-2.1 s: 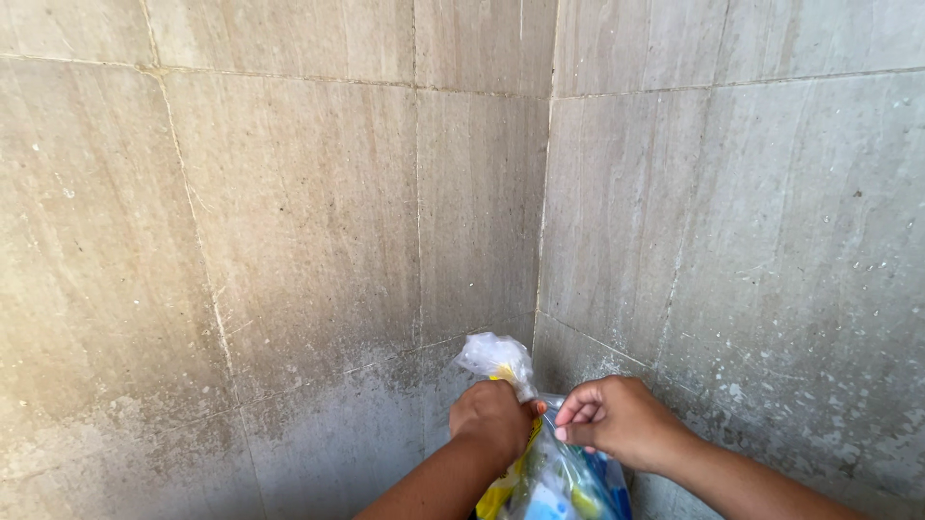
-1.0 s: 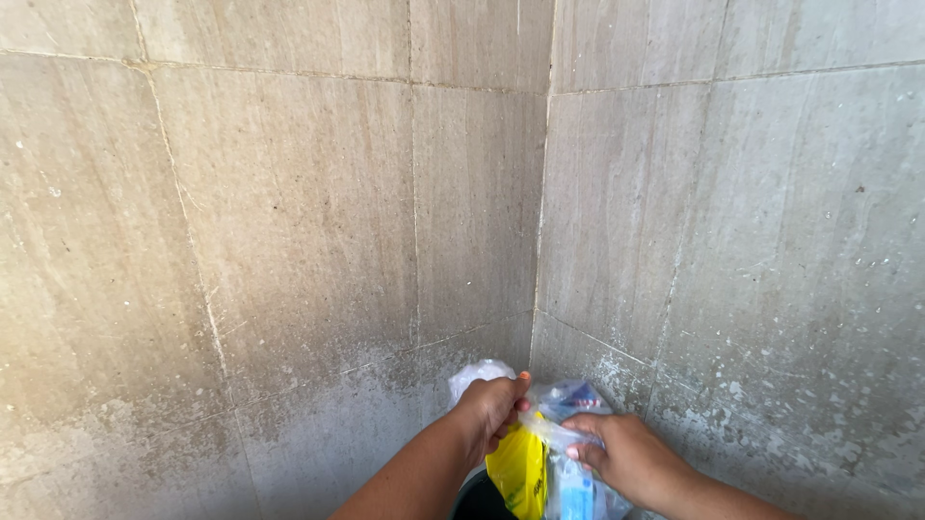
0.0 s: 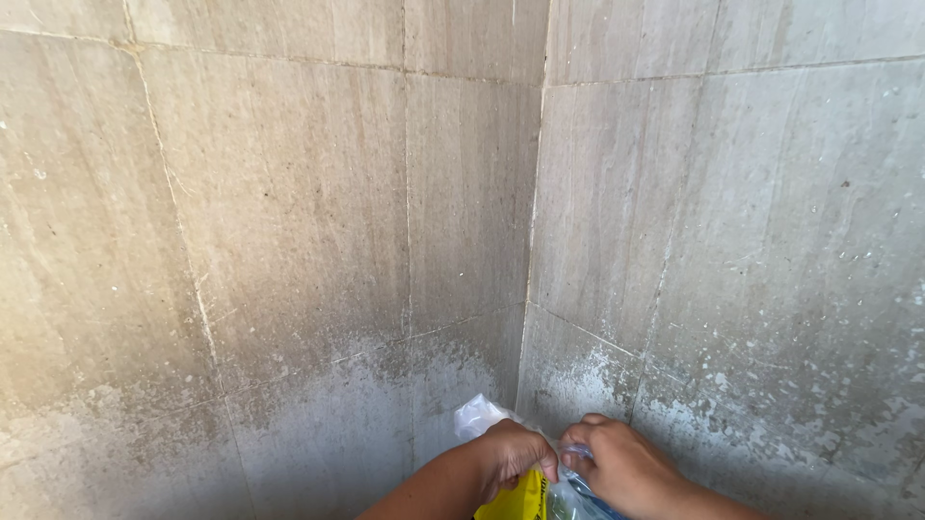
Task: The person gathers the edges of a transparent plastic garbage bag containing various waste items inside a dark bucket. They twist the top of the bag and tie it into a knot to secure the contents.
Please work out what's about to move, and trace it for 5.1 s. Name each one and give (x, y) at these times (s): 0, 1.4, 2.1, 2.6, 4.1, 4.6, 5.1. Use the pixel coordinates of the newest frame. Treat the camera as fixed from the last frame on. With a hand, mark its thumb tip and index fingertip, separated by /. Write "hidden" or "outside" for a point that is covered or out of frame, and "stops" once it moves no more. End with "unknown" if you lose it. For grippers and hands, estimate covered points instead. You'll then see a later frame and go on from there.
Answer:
transparent plastic garbage bag with waste: (556, 498) outside outside outside (586, 510) (590, 497) (605, 492)
left hand: (555, 478)/(541, 467) (527, 457)/(526, 426) (536, 452)/(532, 446) (542, 446)/(528, 459) (538, 500)/(536, 499) (538, 463)/(536, 457) (584, 441)/(592, 454)
right hand: (568, 460)/(564, 445) (550, 425)/(542, 422) (549, 475)/(538, 393) (554, 454)/(544, 435) (616, 446)/(598, 440) (565, 419)/(573, 425) (586, 414)/(575, 427)

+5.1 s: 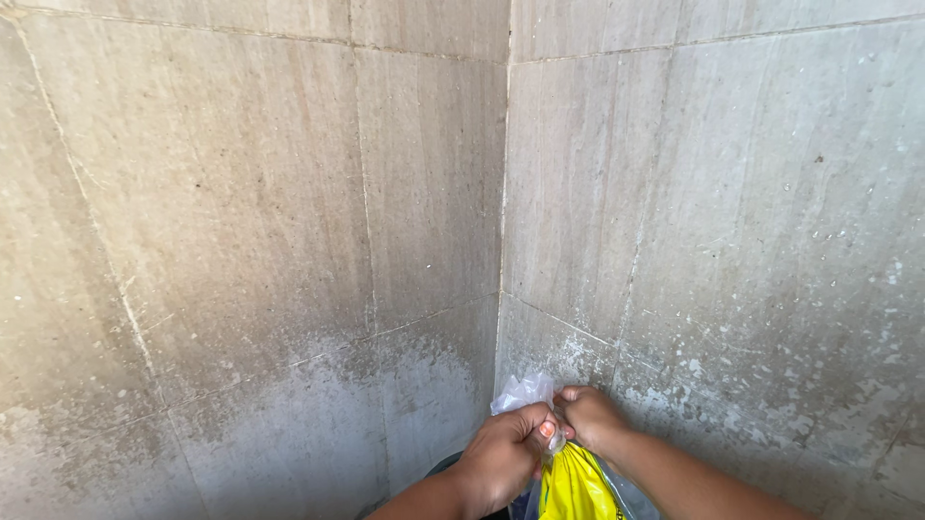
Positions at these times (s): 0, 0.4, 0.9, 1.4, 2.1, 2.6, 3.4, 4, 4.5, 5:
transparent plastic garbage bag with waste: (575, 482) (586, 471) (573, 476) (548, 459) (604, 470) (562, 454) outside (481, 503) (514, 488) (523, 488)
left hand: (551, 432)/(560, 445) (552, 411)/(557, 428) (541, 410)/(545, 428) (495, 376)/(515, 394) (553, 400)/(554, 430) (494, 414)/(495, 432) (465, 403)/(460, 394) (457, 400)/(452, 405) (497, 374)/(500, 377) (467, 424)/(477, 402)
right hand: (555, 400)/(545, 415) (556, 370)/(561, 380) (559, 355)/(565, 363) (557, 342)/(544, 362) (607, 334)/(604, 347) (551, 322)/(544, 376) (482, 472)/(455, 460) (502, 450)/(492, 437) (510, 416)/(516, 417) (505, 416)/(510, 422)

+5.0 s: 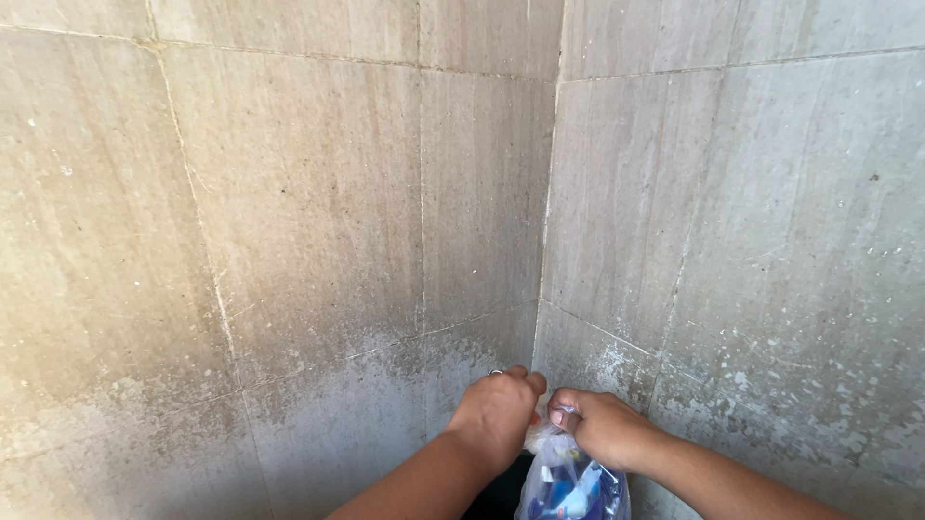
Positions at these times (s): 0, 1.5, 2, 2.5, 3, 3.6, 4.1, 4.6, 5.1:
transparent plastic garbage bag with waste: (571, 485) (527, 491) (561, 499) (563, 495) (549, 491) (557, 502) (553, 504) (535, 497) (526, 511)
left hand: (518, 421)/(528, 402) (521, 410)/(523, 419) (555, 435)/(546, 442) (530, 435)/(542, 416) (536, 426)/(539, 422) (537, 448)/(535, 463) (526, 451)/(530, 454) (530, 448)/(524, 446) (518, 468)/(506, 463)
right hand: (555, 417)/(558, 424) (542, 442)/(531, 440) (551, 410)/(548, 409) (554, 399)/(552, 408) (555, 428)/(543, 359) (547, 445)/(530, 403) (528, 456)/(553, 458) (534, 449)/(540, 450) (530, 472)/(560, 484)

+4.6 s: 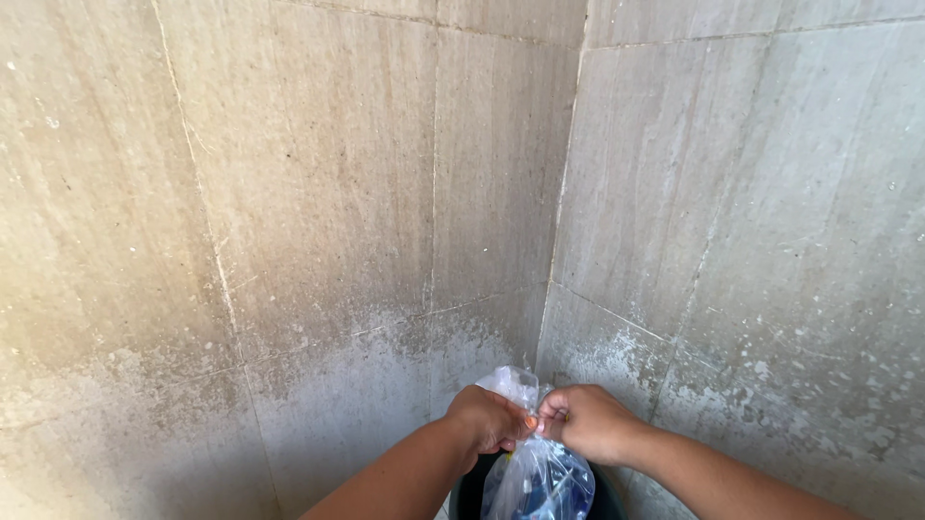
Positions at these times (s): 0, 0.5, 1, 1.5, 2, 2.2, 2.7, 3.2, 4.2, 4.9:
transparent plastic garbage bag with waste: (539, 477) (531, 491) (517, 465) (522, 456) (525, 461) (536, 453) (567, 450) (604, 459) (579, 440) (579, 457)
left hand: (536, 429)/(529, 426) (523, 449)/(511, 443) (490, 385)/(486, 388) (491, 382)/(475, 407) (515, 371)/(508, 381) (521, 362)/(518, 370) (568, 352)/(565, 365) (584, 353)/(579, 360) (533, 372)/(529, 385) (556, 381)/(546, 385)
right hand: (540, 429)/(546, 430) (536, 453)/(567, 466) (538, 424)/(562, 436) (536, 405)/(551, 422) (541, 414)/(563, 408) (551, 410)/(566, 414) (571, 358)/(570, 360) (581, 359)/(578, 345) (585, 361)/(588, 386) (562, 408)/(568, 382)

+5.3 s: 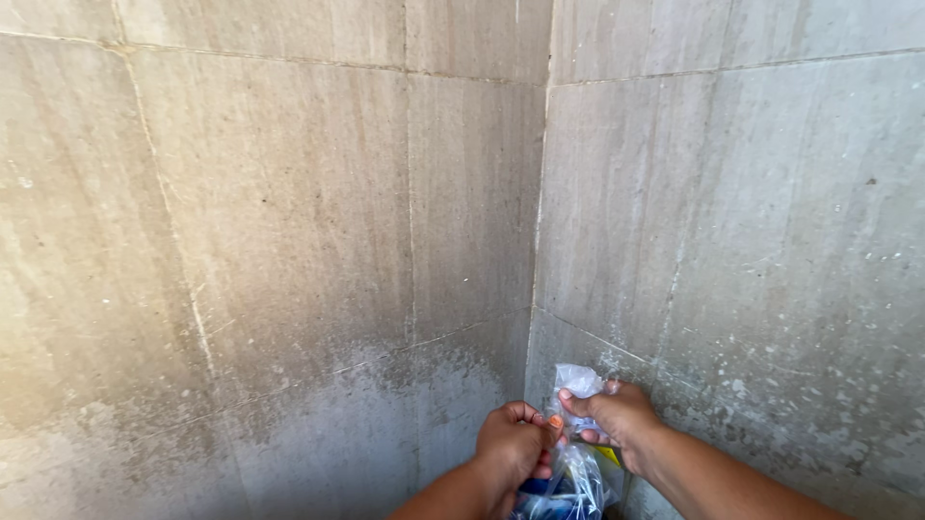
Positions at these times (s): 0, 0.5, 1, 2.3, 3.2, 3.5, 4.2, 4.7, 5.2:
transparent plastic garbage bag with waste: (567, 482) (560, 473) (578, 483) (540, 473) (533, 463) (547, 466) (534, 475) (547, 505) (559, 497)
left hand: (558, 421)/(544, 428) (538, 436)/(526, 423) (563, 442)/(527, 444) (495, 413)/(494, 425) (495, 404)/(499, 419) (531, 416)/(530, 425) (499, 384)/(495, 399) (513, 453)/(496, 461) (517, 441)/(504, 439)
right hand: (558, 394)/(577, 398) (565, 389)/(574, 393) (539, 400)/(551, 390) (547, 410)/(558, 379) (550, 425)/(560, 424) (565, 418)/(567, 403) (537, 399)/(536, 372) (511, 477)/(507, 473) (525, 452)/(518, 445)

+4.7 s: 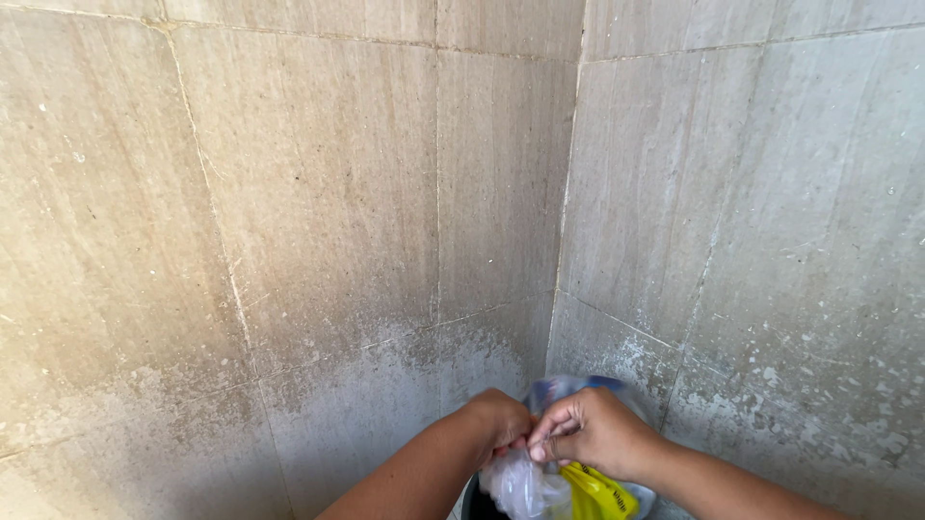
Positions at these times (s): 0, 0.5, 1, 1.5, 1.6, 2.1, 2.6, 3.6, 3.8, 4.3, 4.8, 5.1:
transparent plastic garbage bag with waste: (575, 484) (589, 476) (590, 472) (571, 480) (572, 476) (565, 474) (579, 478) outside (548, 511) (548, 495) (563, 489) (557, 488)
left hand: (540, 432)/(523, 439) (546, 420)/(533, 417) (526, 434)/(526, 428) (532, 411)/(522, 407) (529, 409)/(532, 404) (544, 430)/(539, 429) (566, 438)/(557, 429) (550, 419)/(547, 422) (542, 434)/(547, 434) (547, 442)/(541, 441) (532, 446)/(524, 445) (532, 439)/(530, 445)
right hand: (540, 455)/(536, 450) (556, 431)/(549, 424) (568, 426)/(569, 425) (557, 410)/(554, 410) (568, 405)/(557, 400) (560, 435)/(558, 426) (564, 408)/(564, 414) (558, 450)/(552, 408) (548, 450)/(554, 428) (555, 445)/(562, 446) (574, 443)/(582, 443) (559, 450)/(565, 438)

